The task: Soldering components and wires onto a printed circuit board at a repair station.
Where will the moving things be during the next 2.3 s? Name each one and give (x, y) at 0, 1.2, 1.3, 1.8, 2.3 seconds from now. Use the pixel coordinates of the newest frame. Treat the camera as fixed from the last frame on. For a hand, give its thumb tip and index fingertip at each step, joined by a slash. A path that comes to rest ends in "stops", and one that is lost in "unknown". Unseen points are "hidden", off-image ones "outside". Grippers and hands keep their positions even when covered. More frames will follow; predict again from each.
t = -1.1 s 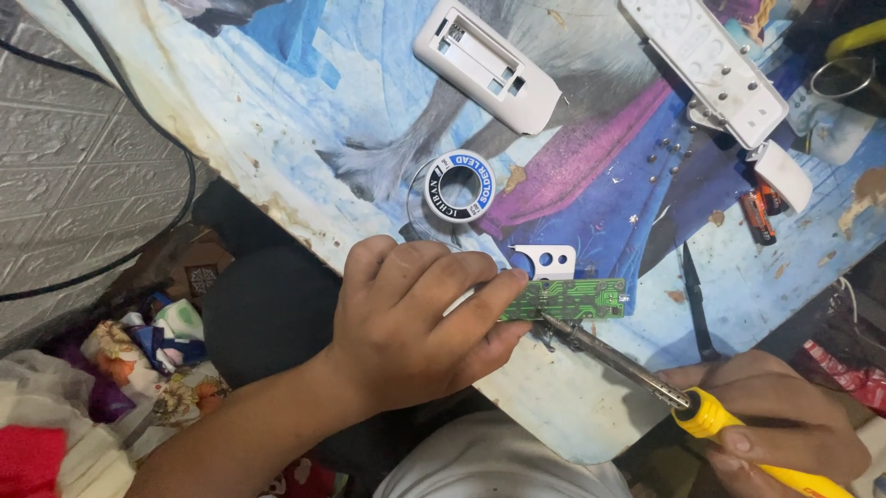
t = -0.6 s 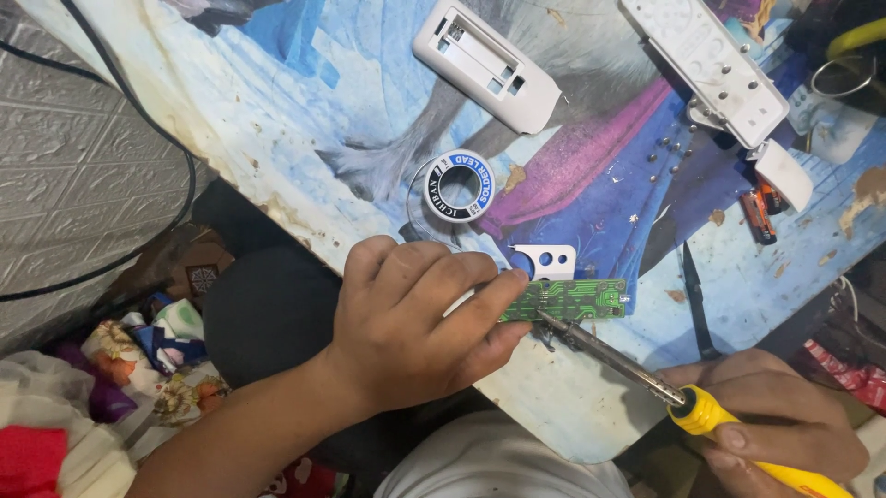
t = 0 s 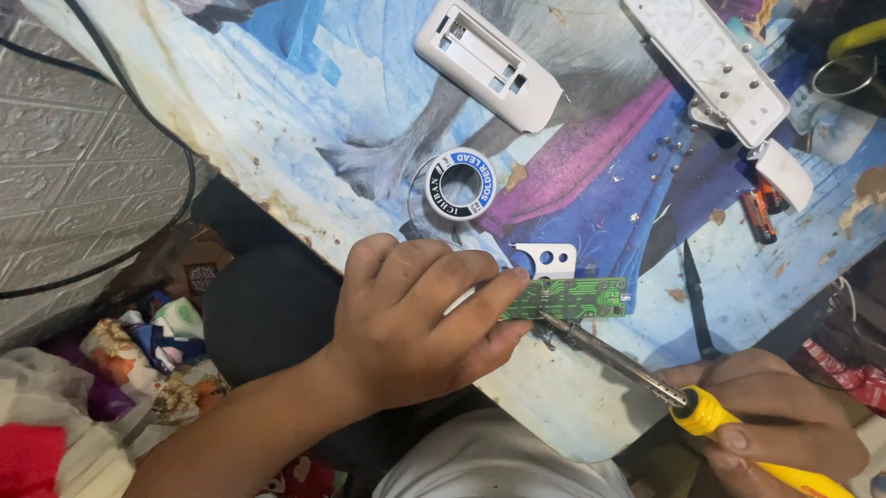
right hand: (713, 438)/(714, 430) (732, 454)/(732, 440) (730, 453)/(730, 438) (721, 443)/(724, 435) (718, 444)/(724, 434)

